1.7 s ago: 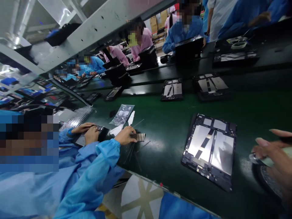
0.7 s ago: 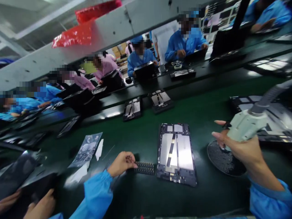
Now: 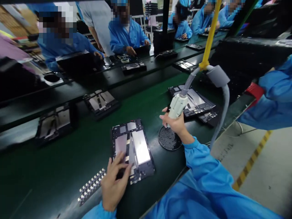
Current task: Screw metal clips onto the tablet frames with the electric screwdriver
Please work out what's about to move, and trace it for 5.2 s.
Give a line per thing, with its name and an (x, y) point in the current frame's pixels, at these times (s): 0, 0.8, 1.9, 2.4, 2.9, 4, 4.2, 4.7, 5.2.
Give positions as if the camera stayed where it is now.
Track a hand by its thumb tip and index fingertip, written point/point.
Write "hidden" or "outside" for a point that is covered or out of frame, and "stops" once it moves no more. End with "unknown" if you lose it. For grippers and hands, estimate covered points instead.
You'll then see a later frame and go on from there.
white electric screwdriver: (177, 107) (169, 110) (108, 126) (107, 128) (105, 132) (167, 109) (161, 104) (98, 126) (99, 126)
left hand: (128, 168)/(127, 170) (107, 167)/(107, 166) (117, 147)/(116, 148) (117, 149)/(117, 146) (118, 145)/(114, 145) (121, 163)/(120, 157) (124, 164)/(125, 157) (123, 162)/(119, 153) (122, 162)/(118, 152)
right hand: (159, 116)/(163, 111) (154, 117)/(157, 111) (91, 143)/(92, 135) (91, 146)/(92, 138) (95, 145)/(100, 138) (150, 118)/(152, 112) (136, 117)/(139, 109) (84, 144)/(86, 136) (85, 145)/(87, 138)

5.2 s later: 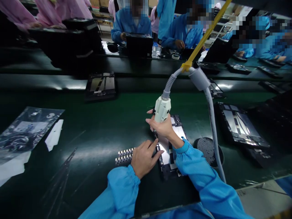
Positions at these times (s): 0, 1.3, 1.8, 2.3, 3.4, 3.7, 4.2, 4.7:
white electric screwdriver: (162, 109) hidden hidden outside (230, 142) (229, 142) (223, 139) (189, 122)
black and silver tablet frame: (170, 148) hidden (243, 104) (250, 124) stops

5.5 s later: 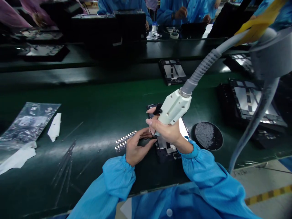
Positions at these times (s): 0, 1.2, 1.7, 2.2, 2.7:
white electric screwdriver: (174, 108) (161, 93) (161, 94) (156, 97) (151, 96)
left hand: (155, 140)/(150, 129) (155, 139)/(153, 135) (155, 139)/(153, 137) (151, 135)/(152, 135) (152, 137)/(154, 138)
right hand: (146, 119)/(148, 112) (141, 104)/(143, 99) (141, 104)/(143, 99) (139, 107)/(141, 105) (139, 107)/(140, 106)

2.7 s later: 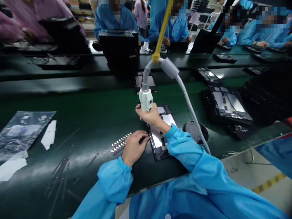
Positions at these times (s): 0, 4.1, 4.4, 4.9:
white electric screwdriver: (146, 100) (222, 108) (212, 108) (212, 108)
black and silver tablet frame: hidden (164, 135) (167, 135) (169, 138)
left hand: (148, 137)/(150, 137) (161, 163)/(170, 153) (170, 161)/(180, 154) unknown
right hand: (136, 110)/(136, 109) (203, 109)/(203, 110) (196, 110)/(197, 109) (193, 113)/(195, 109)

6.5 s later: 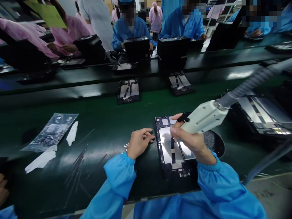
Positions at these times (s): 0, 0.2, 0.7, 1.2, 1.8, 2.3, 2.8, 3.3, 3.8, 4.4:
white electric screwdriver: (204, 118) (198, 116) (186, 112) (170, 112) (170, 111) (166, 119) (233, 114) (226, 112) (242, 109) (165, 109)
left hand: (154, 135)/(154, 134) (158, 134)/(157, 136) (158, 133)/(161, 135) (158, 133)/(160, 134) (157, 134)/(158, 134) (156, 133)/(157, 136) (161, 133)/(156, 134) (161, 133)/(155, 133) (159, 130)/(155, 130) (155, 131)/(156, 132)
right hand: (170, 128)/(174, 118) (167, 127)/(170, 117) (159, 124)/(161, 116) (155, 123)/(155, 118) (151, 122)/(152, 117) (147, 129)/(151, 127) (191, 118)/(195, 115) (202, 115)/(207, 113) (205, 112)/(210, 107) (148, 120)/(150, 114)

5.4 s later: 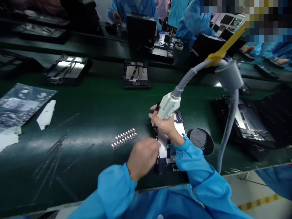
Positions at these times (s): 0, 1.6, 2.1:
white electric screwdriver: (168, 106) hidden (241, 118)

